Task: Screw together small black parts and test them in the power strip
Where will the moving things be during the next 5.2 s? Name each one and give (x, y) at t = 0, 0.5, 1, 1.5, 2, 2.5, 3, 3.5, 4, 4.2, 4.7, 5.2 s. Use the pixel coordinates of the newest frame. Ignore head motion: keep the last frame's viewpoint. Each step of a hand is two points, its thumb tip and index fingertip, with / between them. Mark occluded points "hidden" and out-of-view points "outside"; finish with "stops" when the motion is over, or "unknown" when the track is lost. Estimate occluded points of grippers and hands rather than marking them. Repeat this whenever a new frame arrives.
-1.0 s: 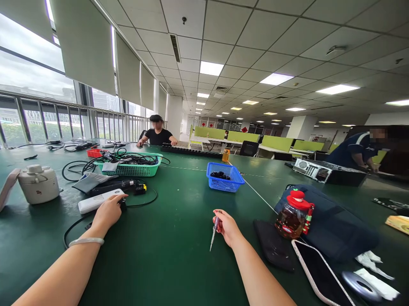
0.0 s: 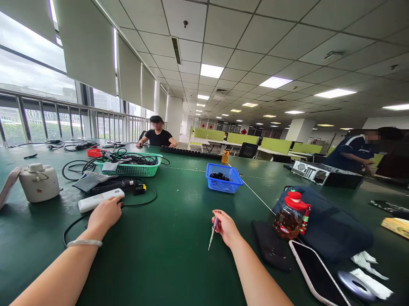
small clear-handled screwdriver: (213, 230) (213, 231) (213, 231) (213, 231) (213, 231) (213, 231) (212, 229) (215, 219) (212, 210) (209, 211) (203, 216) (203, 216)
small black plug block: (120, 204) (116, 210) hidden hidden hidden hidden (162, 213) (196, 221) (191, 220) stops
left hand: (121, 203)/(124, 197) (111, 217)/(111, 208) unknown
right hand: (212, 210)/(214, 212) (213, 210)/(214, 213) (212, 211)/(213, 213) (212, 210)/(213, 213) (212, 211)/(213, 213) (212, 211)/(213, 213) (212, 209)/(214, 213) (222, 204)/(224, 207) (217, 203)/(217, 202) (213, 204)/(213, 204) (201, 214)/(198, 215) (202, 215)/(199, 215)

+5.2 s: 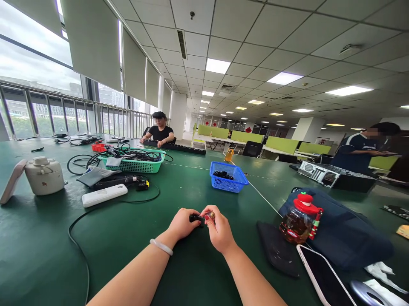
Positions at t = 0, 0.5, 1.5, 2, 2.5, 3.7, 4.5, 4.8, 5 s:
small clear-handled screwdriver: (207, 216) (187, 238) (188, 243) (191, 239) (204, 227) (195, 235) (200, 231) (204, 228) (214, 216)
right hand: (206, 214)/(203, 215) (183, 238)/(186, 242) (181, 234)/(186, 241) (184, 229)/(188, 239) (200, 217)/(199, 226) (188, 227)/(194, 236) (194, 222)/(198, 232) (198, 220)/(202, 232) (215, 206)/(212, 220)

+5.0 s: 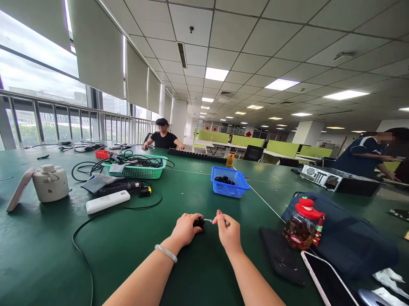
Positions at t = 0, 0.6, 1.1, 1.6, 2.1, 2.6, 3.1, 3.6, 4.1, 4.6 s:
small clear-handled screwdriver: (216, 222) (220, 221) (217, 221) (214, 220) (211, 219) (208, 222) (203, 222) (212, 219) stops
right hand: (217, 212)/(215, 226) (230, 208)/(223, 223) (223, 208)/(218, 224) unknown

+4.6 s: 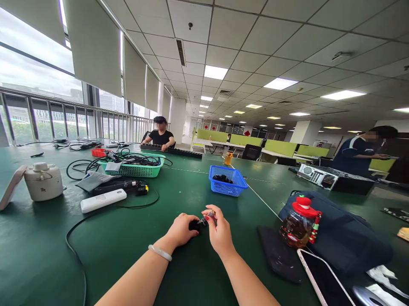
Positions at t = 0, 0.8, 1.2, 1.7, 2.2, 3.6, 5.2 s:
small clear-handled screwdriver: (207, 218) (210, 218) (207, 216) (217, 214) stops
left hand: (197, 234)/(199, 222) (197, 234)/(200, 222) (197, 233)/(201, 222) (196, 220)/(203, 215) (186, 215)/(184, 220) (131, 204)/(129, 201) (112, 202)/(118, 197)
right hand: (209, 215)/(206, 208) (213, 215)/(209, 209) (207, 216)/(204, 210) (223, 210)/(223, 203) (216, 211)/(213, 213) (221, 208)/(220, 207) (220, 210)/(219, 207)

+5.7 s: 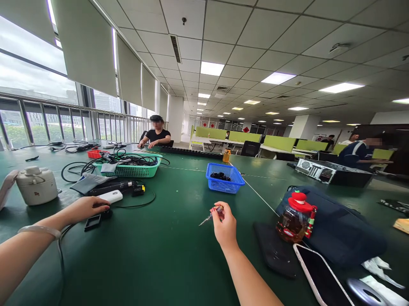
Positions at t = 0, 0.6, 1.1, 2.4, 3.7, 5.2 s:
left hand: (109, 206)/(110, 205) (113, 210)/(111, 208) (113, 213)/(112, 205) (97, 222)/(100, 212) (102, 207)/(100, 203) (101, 222)/(120, 207)

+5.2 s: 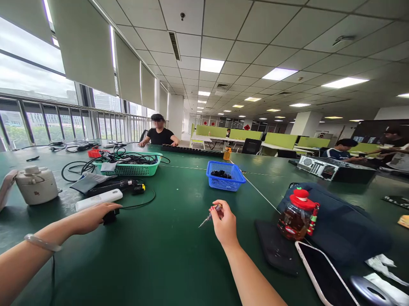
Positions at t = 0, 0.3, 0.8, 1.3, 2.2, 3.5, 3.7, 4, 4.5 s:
small clear-handled screwdriver: (210, 216) (210, 217) (210, 217) (210, 216) (212, 211) (191, 223) (190, 224) (181, 239) (177, 246)
small black plug block: (110, 217) (110, 217) (111, 214) (111, 214) (188, 224) (190, 225) (188, 226) hidden hidden
left hand: (100, 221)/(120, 206) (98, 223)/(120, 209) (107, 216)/(121, 206) (106, 216)/(119, 207) (184, 228)/(191, 215) (195, 226)/(197, 229) (195, 228)/(198, 231) (196, 228)/(202, 221) (193, 227)/(201, 220)
right hand: (212, 206)/(212, 205) (213, 206)/(212, 205) (213, 207)/(212, 205) (213, 207)/(212, 205) (211, 207)/(210, 205) (197, 224)/(186, 223) (195, 227)/(185, 227) (186, 240)/(178, 242) (182, 244)/(177, 247)

